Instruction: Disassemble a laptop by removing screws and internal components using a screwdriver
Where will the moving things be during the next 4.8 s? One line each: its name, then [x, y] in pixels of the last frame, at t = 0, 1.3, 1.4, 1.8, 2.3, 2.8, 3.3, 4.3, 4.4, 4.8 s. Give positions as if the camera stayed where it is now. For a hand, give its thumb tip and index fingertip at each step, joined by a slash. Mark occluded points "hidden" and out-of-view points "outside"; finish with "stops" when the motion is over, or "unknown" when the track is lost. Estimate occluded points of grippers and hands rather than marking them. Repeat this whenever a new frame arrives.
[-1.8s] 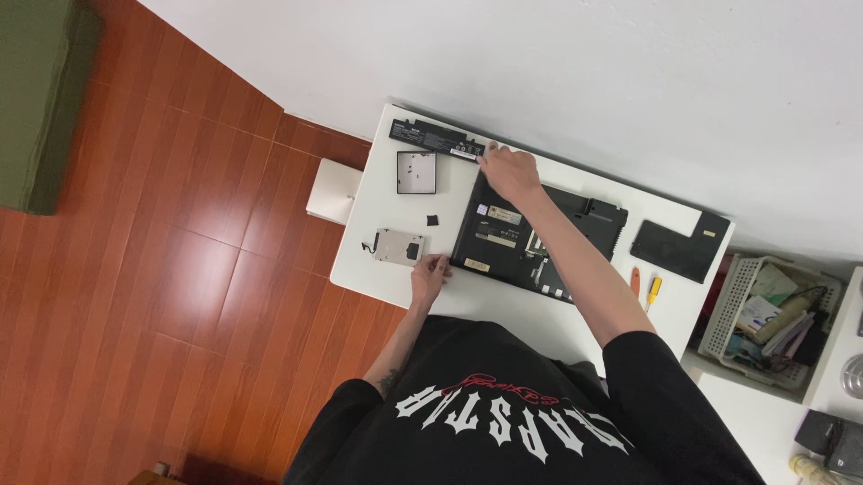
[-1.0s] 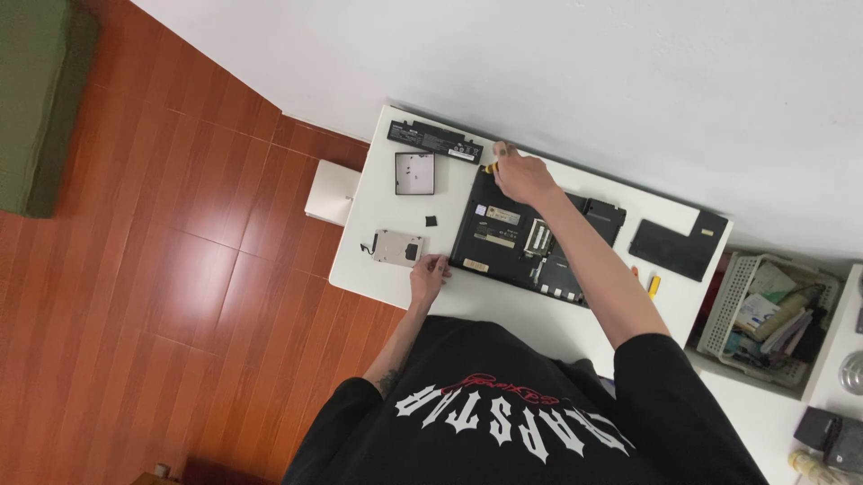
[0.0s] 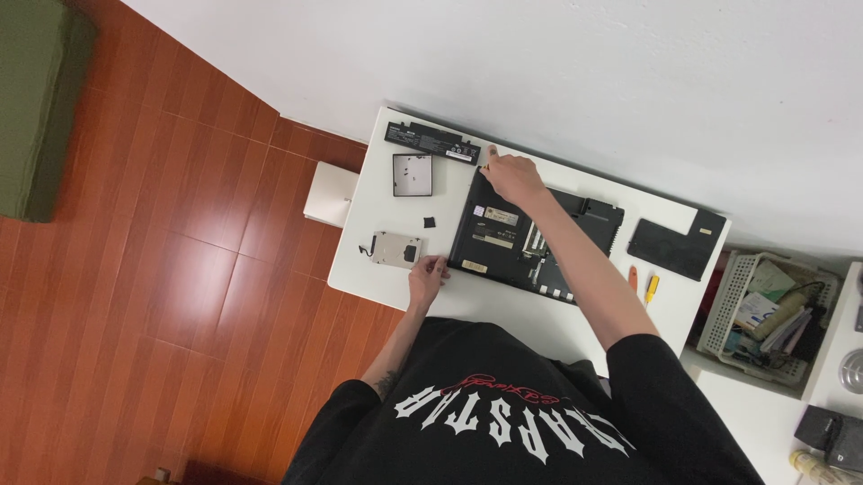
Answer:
yellow, red and black screwdriver: [487, 167] hidden hidden hidden hidden [491, 168] [503, 168] [570, 305] [575, 302] [567, 302]
left hand: [442, 259]/[445, 261] [442, 260]/[445, 261] [442, 259]/[445, 261] [442, 260]/[445, 262] [442, 260]/[445, 262] [442, 260]/[445, 261] [442, 260]/[445, 260] [460, 221]/[459, 215] [466, 210]/[462, 201] [480, 185]/[475, 167]
right hand: [486, 169]/[494, 156] [474, 169]/[480, 143] [480, 168]/[481, 146] [481, 169]/[483, 148] [475, 162]/[488, 148] [487, 174]/[496, 164] [499, 173]/[508, 167] [576, 306]/[577, 306] [580, 304]/[582, 305] [573, 304]/[575, 305]

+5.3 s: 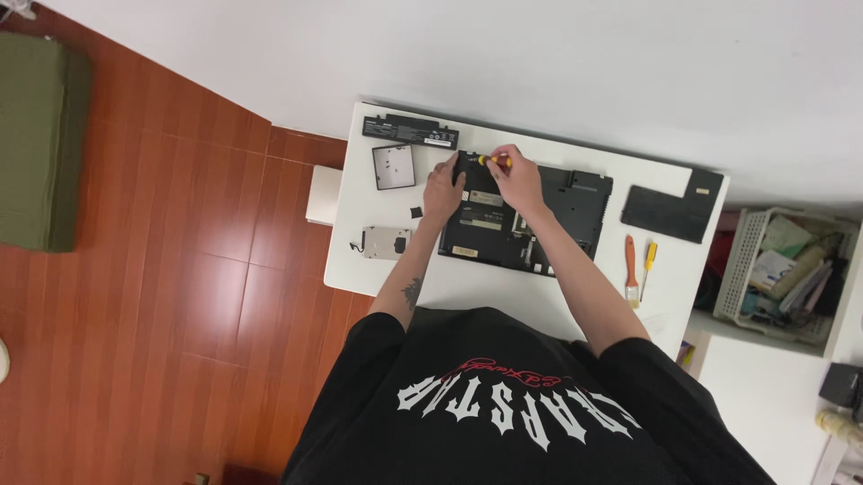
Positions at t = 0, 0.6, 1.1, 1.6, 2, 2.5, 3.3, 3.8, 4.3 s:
yellow, red and black screwdriver: [492, 160] [474, 147] [530, 226] [596, 215] [580, 206] [583, 203] [547, 262] [530, 294] [529, 301]
left hand: [462, 175]/[455, 152] [461, 163]/[458, 150] [476, 224]/[477, 217] [462, 245]/[460, 241] [469, 246]/[469, 240] [482, 251]/[481, 246] [491, 262]/[492, 256] [502, 287]/[506, 281] [501, 295]/[505, 291]
right hand: [487, 162]/[493, 156] [472, 150]/[476, 144] [534, 227]/[534, 222] [598, 220]/[605, 217] [582, 210]/[587, 209] [582, 209]/[584, 208] [539, 262]/[531, 251] [516, 295]/[512, 283] [519, 302]/[512, 290]

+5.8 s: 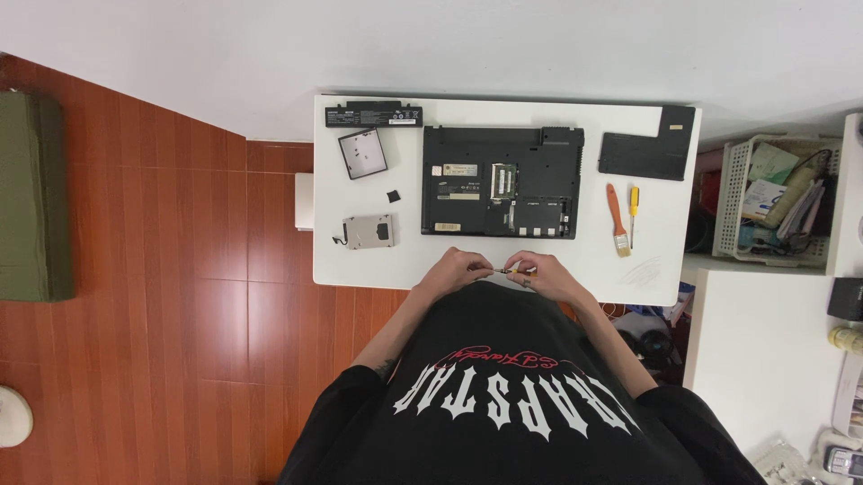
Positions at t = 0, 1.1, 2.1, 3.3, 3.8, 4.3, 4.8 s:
yellow, red and black screwdriver: [519, 271] [519, 232] [522, 201] [506, 200] [498, 198] stops
left hand: [490, 274]/[494, 270] [495, 224]/[495, 222] [493, 202]/[494, 199] [459, 230]/[439, 197] [451, 236]/[428, 202] [451, 237]/[422, 201] [451, 236]/[422, 201]
right hand: [508, 277]/[503, 267] [512, 238]/[513, 227] [521, 204]/[522, 197] [504, 203]/[505, 198] [496, 204]/[502, 200] [501, 207]/[503, 193] [495, 197]/[508, 188]

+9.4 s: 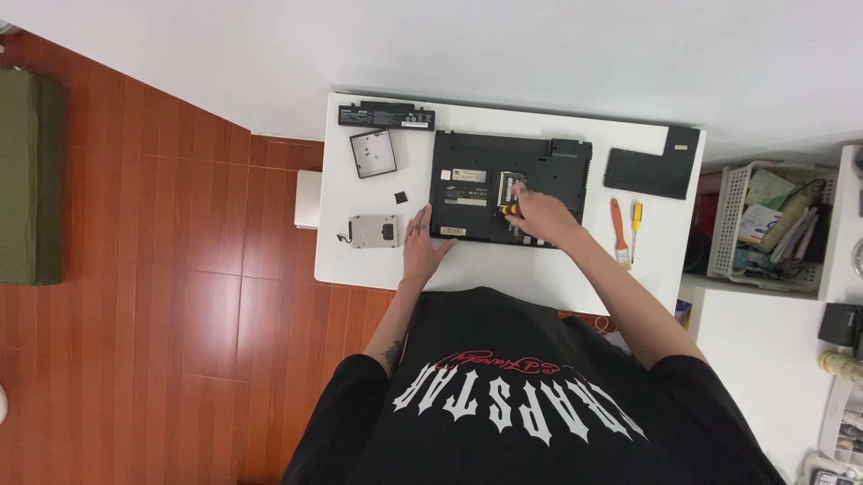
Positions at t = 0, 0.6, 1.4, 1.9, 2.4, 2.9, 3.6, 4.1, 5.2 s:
yellow, red and black screwdriver: [511, 209] [557, 207] [589, 241] [589, 241] hidden hidden hidden [589, 224] [586, 245]
left hand: [454, 239]/[429, 204] [455, 238]/[429, 204] [469, 204]/[426, 180] [495, 184]/[471, 153] [541, 168]/[534, 135] [536, 158]/[538, 142] [515, 209]/[510, 190] [437, 200]/[420, 191] [350, 171]/[356, 172]
right hand: [509, 220]/[515, 198] [562, 203]/[562, 214] [561, 176]/[591, 171] [559, 178]/[588, 174] [552, 179]/[585, 174] [552, 179]/[586, 172] [581, 236]/[590, 227] [586, 216]/[590, 214] [585, 239]/[584, 235]

